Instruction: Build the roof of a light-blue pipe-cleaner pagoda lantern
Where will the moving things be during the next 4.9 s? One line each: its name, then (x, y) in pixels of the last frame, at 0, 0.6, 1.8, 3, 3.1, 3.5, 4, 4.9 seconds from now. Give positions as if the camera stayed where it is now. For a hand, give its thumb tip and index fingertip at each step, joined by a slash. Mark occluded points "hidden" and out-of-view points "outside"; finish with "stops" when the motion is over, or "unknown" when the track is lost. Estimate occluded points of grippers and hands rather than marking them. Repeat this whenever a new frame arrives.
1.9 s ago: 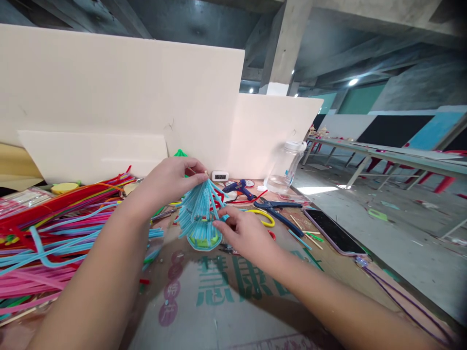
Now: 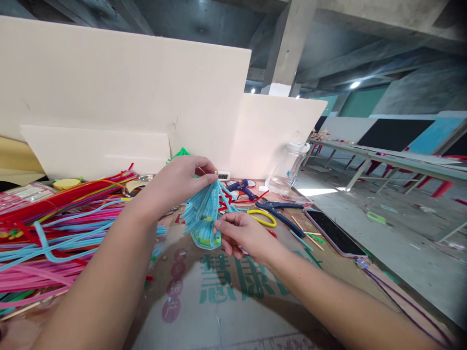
light-blue pipe-cleaner pagoda lantern: (206, 215) (218, 217) (218, 215) (247, 229) (246, 229) (218, 218) (214, 221) (220, 230)
small metal thread snips: hidden (247, 252) (247, 253) hidden hidden hidden hidden (253, 200)
left hand: (216, 176)/(214, 179) (221, 186)/(224, 180) (220, 181)/(219, 180) (249, 212)/(241, 196) (247, 208)/(237, 198) (226, 169)/(224, 168) (227, 177)/(228, 178) (243, 186)/(242, 187)
right hand: (212, 222)/(221, 236) (238, 201)/(234, 203) (255, 250)/(251, 245) (266, 216)/(267, 220) (264, 218)/(265, 223) (246, 232)/(248, 236) unknown

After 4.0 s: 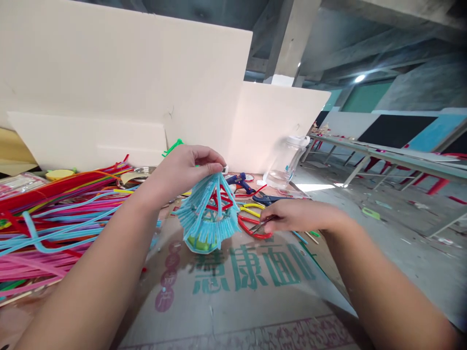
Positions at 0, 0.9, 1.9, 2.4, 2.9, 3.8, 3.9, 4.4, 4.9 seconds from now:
light-blue pipe-cleaner pagoda lantern: (208, 213) (214, 222) (214, 222) (219, 212) (192, 200) (193, 205) (192, 206) (201, 207) (193, 204)
small metal thread snips: hidden (248, 192) (249, 193) (263, 170) (272, 164) (233, 199) (228, 203) (232, 204) (227, 206)
left hand: (222, 167)/(223, 169) (238, 177)/(238, 179) (237, 177)/(239, 180) (222, 168)/(221, 171) (193, 157)/(193, 155) (188, 216)/(175, 183) (187, 214)/(175, 182) (179, 204)/(179, 184) (170, 199)/(172, 188)

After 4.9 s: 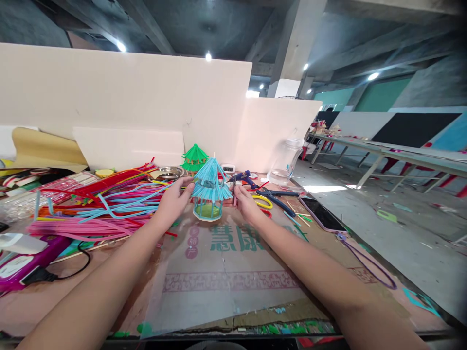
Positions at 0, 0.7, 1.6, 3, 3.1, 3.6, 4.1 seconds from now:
light-blue pipe-cleaner pagoda lantern: (210, 190) (206, 192) (206, 189) (202, 204) (203, 204) stops
small metal thread snips: (235, 193) (235, 191) (234, 190) (226, 193) (227, 193) (219, 193) (219, 194)
left hand: (195, 185)/(195, 179) (192, 185)/(188, 183) (206, 199)/(202, 204) (201, 181)/(201, 178) (200, 180)/(200, 180) (200, 179)/(196, 182) (200, 180)/(196, 182)
right hand: (233, 185)/(230, 190) (233, 189)/(232, 193) (231, 190)/(230, 195) (225, 193)/(222, 197) (228, 190)/(224, 193) (221, 198)/(218, 192) (221, 199)/(219, 191)

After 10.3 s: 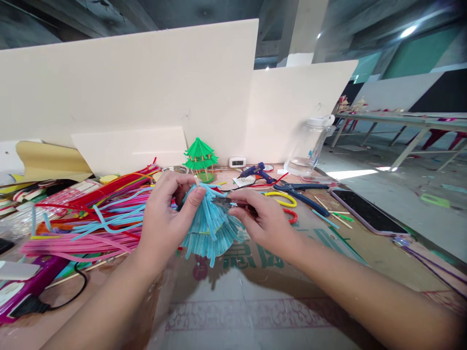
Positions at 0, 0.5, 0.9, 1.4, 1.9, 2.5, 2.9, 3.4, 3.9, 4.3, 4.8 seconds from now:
light-blue pipe-cleaner pagoda lantern: (209, 224) (209, 224) (209, 224) (209, 224) (210, 224) (209, 224) (210, 225) (211, 224) (232, 222) stops
small metal thread snips: (227, 202) (227, 202) (230, 201) (230, 201) (227, 201) (229, 202) (228, 202) (231, 200) (253, 175) (255, 168) (260, 181)
left hand: (201, 187)/(197, 190) (201, 187)/(196, 190) (200, 187)/(197, 190) (202, 188)/(198, 190) (203, 188)/(199, 190) (202, 188)/(199, 191) (203, 189)/(199, 190) (200, 188)/(200, 190) (229, 186)/(236, 175) (231, 194)/(247, 183) (239, 189)/(253, 179)
right hand: (230, 209)/(225, 199) (230, 210)/(225, 201) (233, 207)/(228, 198) (231, 208)/(228, 198) (230, 207)/(226, 198) (230, 209)/(228, 198) (231, 209)/(227, 200) (234, 206)/(229, 196) (264, 179)/(254, 168) (262, 171)/(248, 163) (270, 187)/(252, 173)

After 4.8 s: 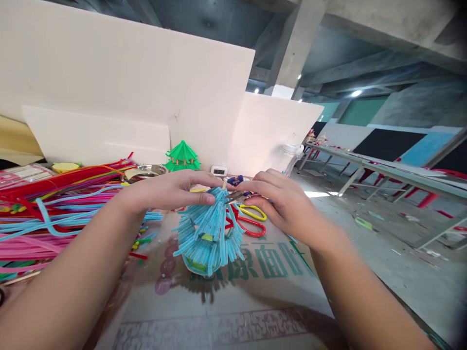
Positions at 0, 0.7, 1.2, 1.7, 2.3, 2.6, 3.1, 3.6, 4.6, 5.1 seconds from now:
light-blue pipe-cleaner pagoda lantern: (208, 231) (208, 218) (209, 220) stops
left hand: (218, 201)/(232, 192) (223, 188)/(234, 188) (225, 192)/(236, 188) (225, 193)/(236, 188) (226, 193)/(235, 188) (226, 193)/(235, 188) (226, 193)/(235, 189) (228, 187)/(236, 183) (229, 189)/(240, 185) (229, 190)/(240, 184)
right hand: (246, 202)/(232, 187) (245, 202)/(233, 186) (246, 203)/(234, 187) (244, 203)/(235, 190) (246, 204)/(235, 189) (246, 205)/(237, 192) (248, 203)/(238, 191) (246, 197)/(242, 186) stops

